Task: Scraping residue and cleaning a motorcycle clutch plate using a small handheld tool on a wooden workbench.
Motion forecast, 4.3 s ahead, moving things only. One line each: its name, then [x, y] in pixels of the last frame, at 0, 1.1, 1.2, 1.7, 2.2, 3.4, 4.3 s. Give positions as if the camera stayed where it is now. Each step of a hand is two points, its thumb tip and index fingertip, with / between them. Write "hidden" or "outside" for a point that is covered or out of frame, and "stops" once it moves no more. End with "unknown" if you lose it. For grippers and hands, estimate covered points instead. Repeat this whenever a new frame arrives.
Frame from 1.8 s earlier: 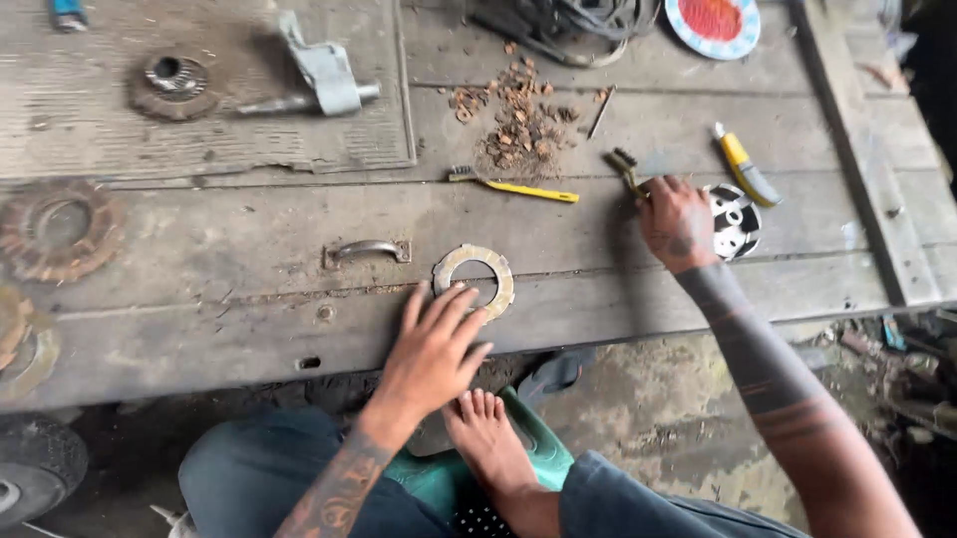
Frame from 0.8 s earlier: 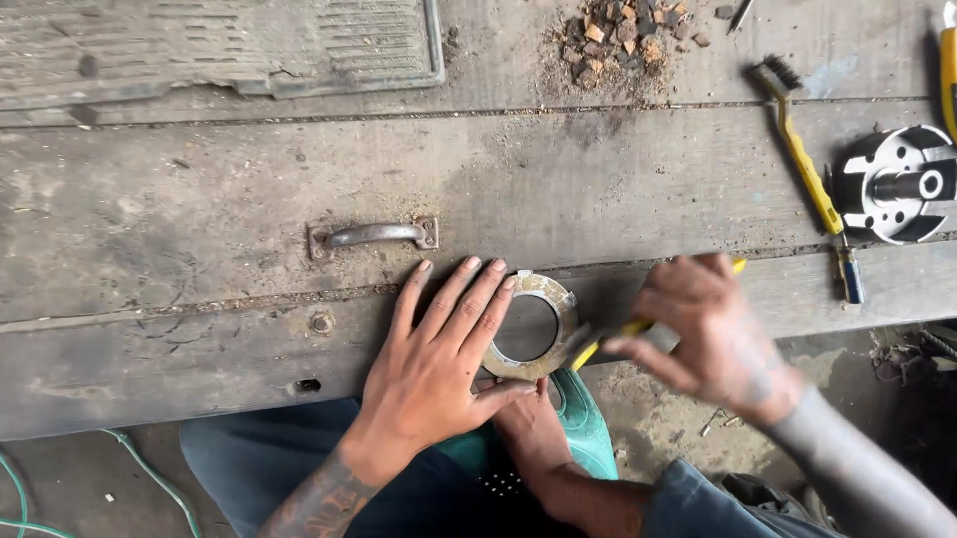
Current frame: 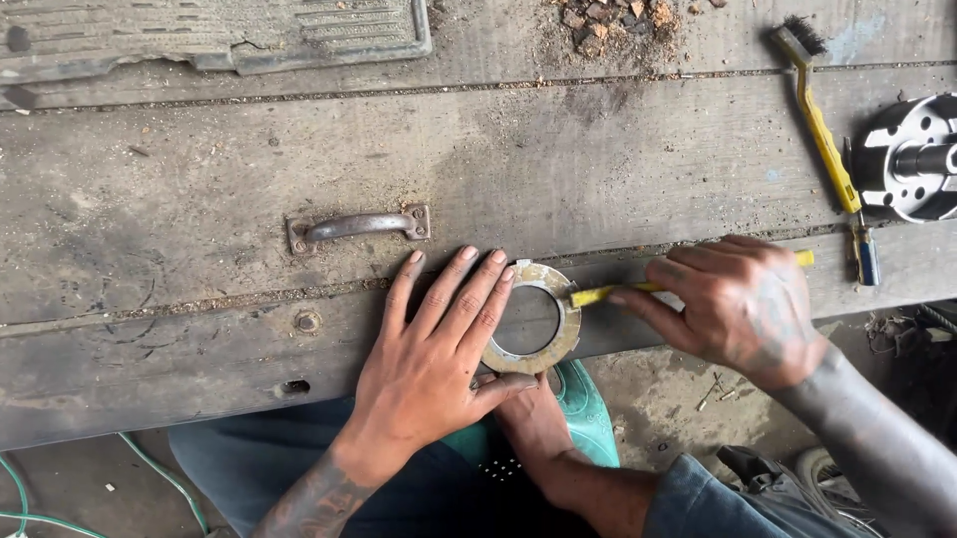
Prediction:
yellow-handled wire brush: [688, 279] [676, 300] [666, 317] [678, 300] [666, 318] [665, 299] [645, 327]
left hand: [540, 381]/[511, 270] [537, 381]/[508, 272] [537, 383]/[505, 272] [535, 382]/[508, 274] [535, 383]/[507, 273] [486, 311]/[502, 276] [532, 384]/[504, 277]
right hand: [607, 294]/[668, 298] [608, 313]/[632, 303] [597, 336]/[628, 328] [613, 309]/[646, 305] [601, 329]/[626, 320] [598, 299]/[649, 304] [584, 335]/[629, 331]

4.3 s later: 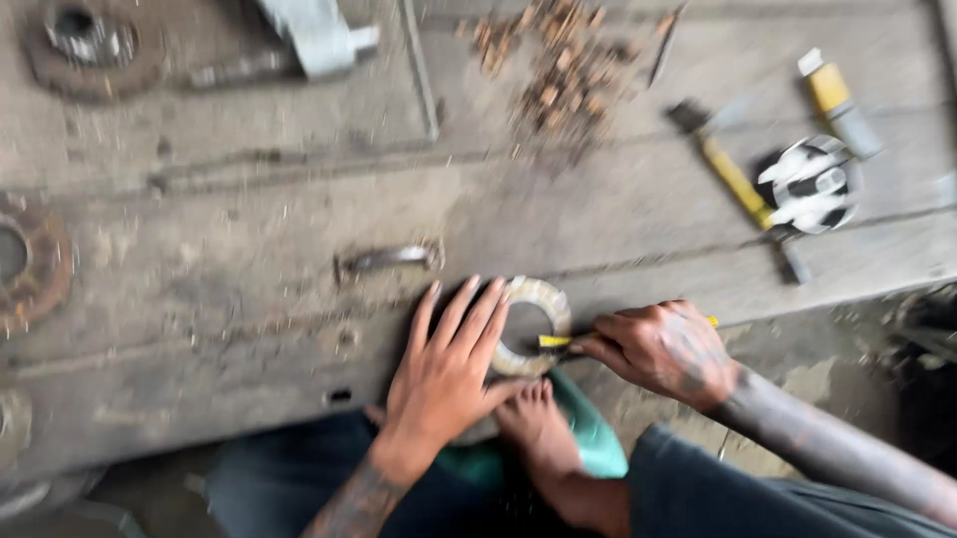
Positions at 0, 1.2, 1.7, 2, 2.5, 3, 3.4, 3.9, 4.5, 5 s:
tan metal clutch plate ring: [525, 326] [550, 342] [527, 332] [519, 347] [520, 338] [523, 335] [519, 331] stops
yellow-handled wire brush: [627, 333] [629, 304] [633, 306] [635, 307] [639, 310] [636, 316] [630, 332] [633, 319] [610, 348] [613, 335]
left hand: [539, 386]/[505, 296] [555, 402]/[534, 309] [527, 384]/[508, 299] [520, 403]/[501, 307] [530, 397]/[505, 305] [537, 387]/[504, 305] [536, 381]/[508, 299] [524, 388]/[518, 300] [503, 381]/[519, 307] [555, 379]/[511, 286]
right hand: [579, 348]/[616, 343] [561, 344]/[572, 334] unknown

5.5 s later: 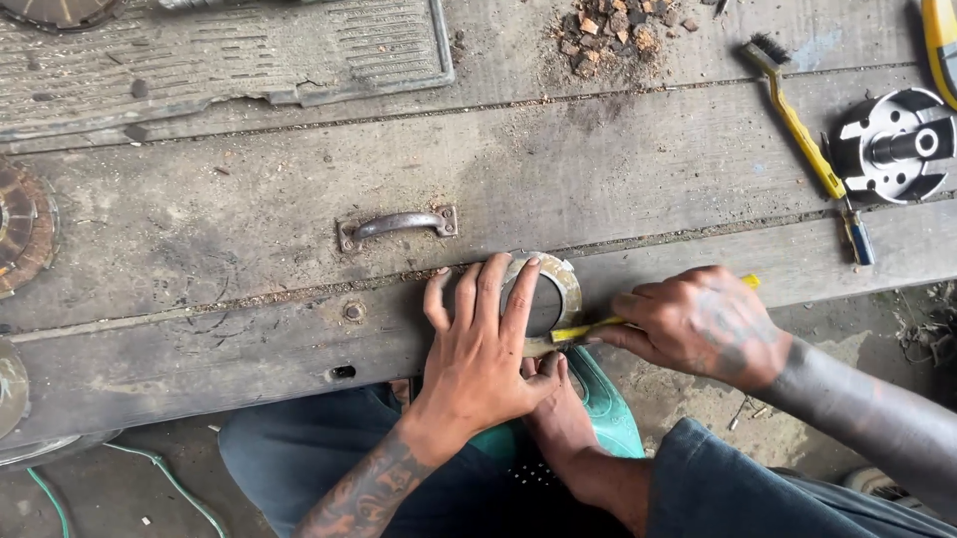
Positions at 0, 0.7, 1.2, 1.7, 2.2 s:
yellow-handled wire brush: [653, 311] [663, 289] [664, 287] [664, 284] [647, 289]
left hand: [559, 361]/[532, 261] [530, 369]/[542, 283] [520, 379]/[556, 287] [506, 367]/[541, 283] [505, 368]/[544, 281]
right hand: [596, 339]/[633, 316] [600, 323]/[590, 288] [601, 317]/[592, 282] [604, 312]/[590, 278] [589, 316]/[581, 289]

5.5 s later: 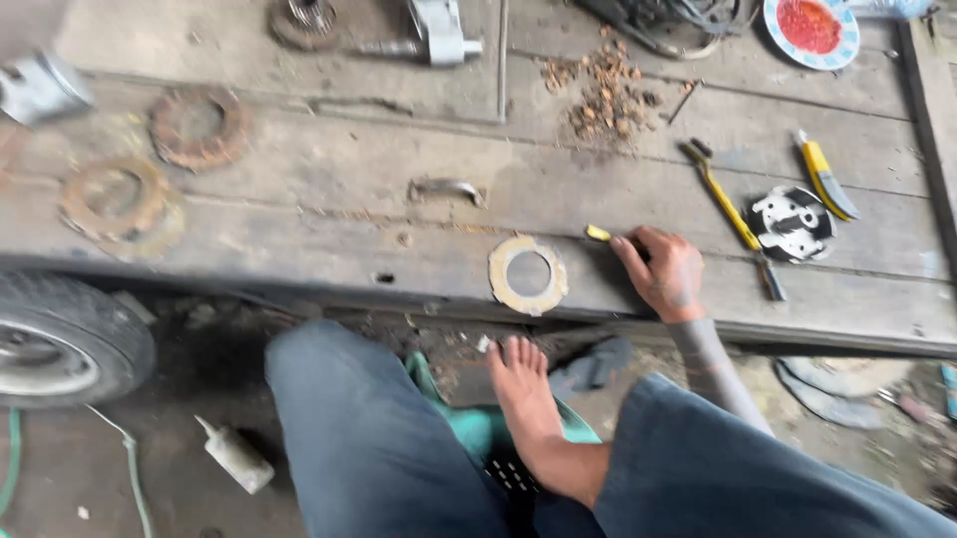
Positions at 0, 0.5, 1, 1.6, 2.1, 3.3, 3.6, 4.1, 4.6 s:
yellow-handled wire brush: [636, 248] [633, 252] [629, 252] [591, 247] [551, 265] [566, 243] [562, 247] [563, 266] [569, 260]
right hand: [619, 244]/[631, 249] [615, 247]/[627, 253] [593, 245]/[602, 251] [537, 244]/[557, 254] [515, 254]/[522, 252] [523, 253]/[533, 244] [518, 255]/[529, 249] [526, 267]/[529, 252] [543, 259]/[537, 247]

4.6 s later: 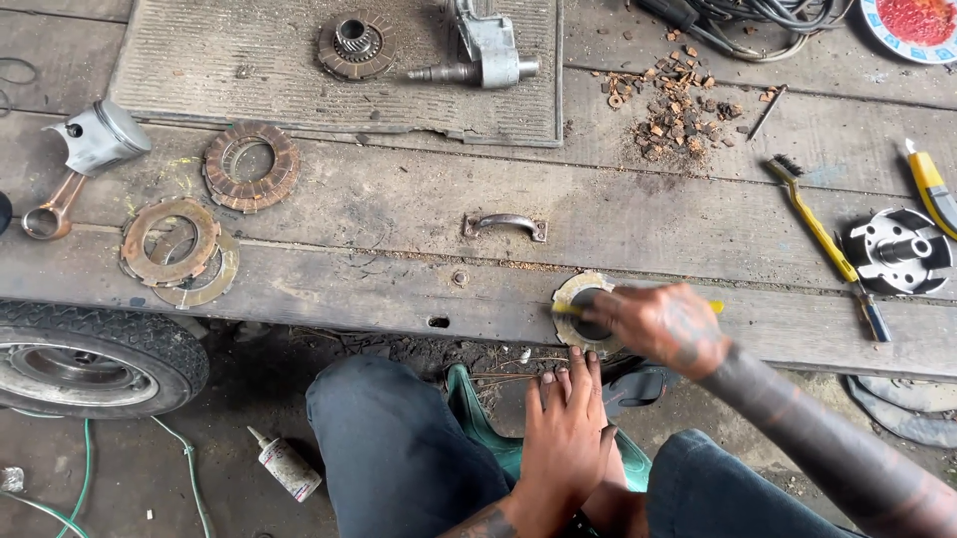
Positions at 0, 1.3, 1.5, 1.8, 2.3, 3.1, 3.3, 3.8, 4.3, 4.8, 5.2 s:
tan metal clutch plate ring: [592, 312] [601, 313] [598, 313] [600, 310] [609, 310] [606, 294] stops
yellow-handled wire brush: [637, 308] [694, 319] [693, 323] [690, 328] [712, 291] [719, 304] [726, 307] [722, 311] [707, 334] [701, 351] [722, 324]
left hand: [615, 429]/[592, 357] [596, 364]/[581, 287] [594, 363]/[579, 289] [595, 362]/[578, 293] [617, 362]/[597, 277] [607, 356]/[605, 270] [608, 357]/[606, 270] [610, 359]/[606, 270] [611, 357]/[605, 271] [612, 357]/[604, 271] [629, 354]/[599, 273]
right hand: [607, 306]/[600, 292] [650, 311]/[646, 305] [645, 325]/[640, 310] [651, 323]/[648, 310] [658, 311]/[667, 294] [651, 308]/[644, 302] [653, 313]/[649, 307] [651, 315]/[639, 302] [645, 328]/[628, 318] [649, 337]/[633, 328] [655, 326]/[645, 310]

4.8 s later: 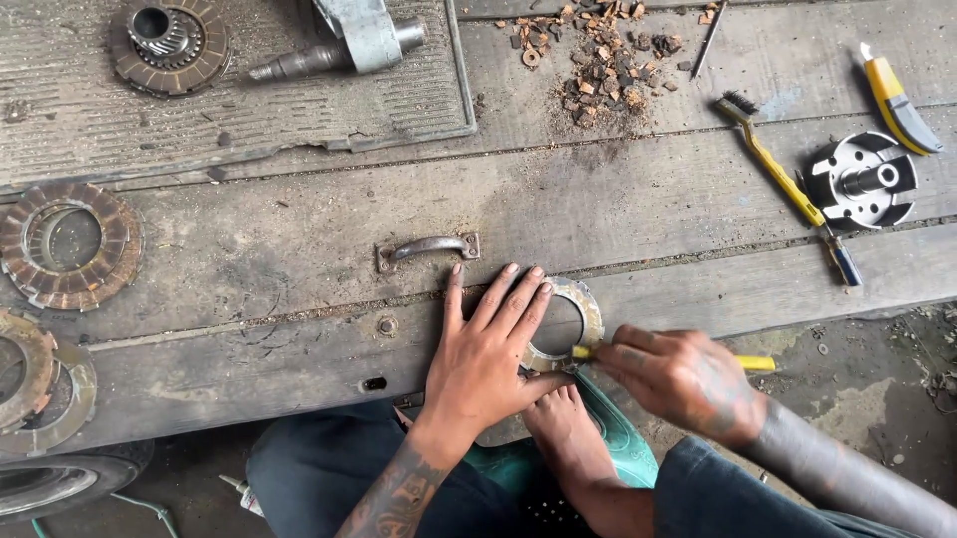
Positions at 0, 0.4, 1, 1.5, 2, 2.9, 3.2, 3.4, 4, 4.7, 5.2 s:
yellow-handled wire brush: [671, 359] [690, 324] [664, 360] [663, 366] [677, 324] [666, 291] [652, 290] [668, 290] [671, 278] [673, 266] [663, 255]
left hand: [575, 383]/[549, 285] [594, 376]/[545, 289] [554, 376]/[540, 293] stops
right hand: [612, 350]/[594, 341] [617, 334]/[604, 318] [606, 355]/[591, 345] [606, 359]/[588, 348] [614, 319]/[596, 303] [596, 308]/[582, 285] [588, 302]/[575, 288] [588, 302]/[586, 292] [590, 298]/[588, 289] [595, 302]/[603, 291] [594, 301]/[594, 285]

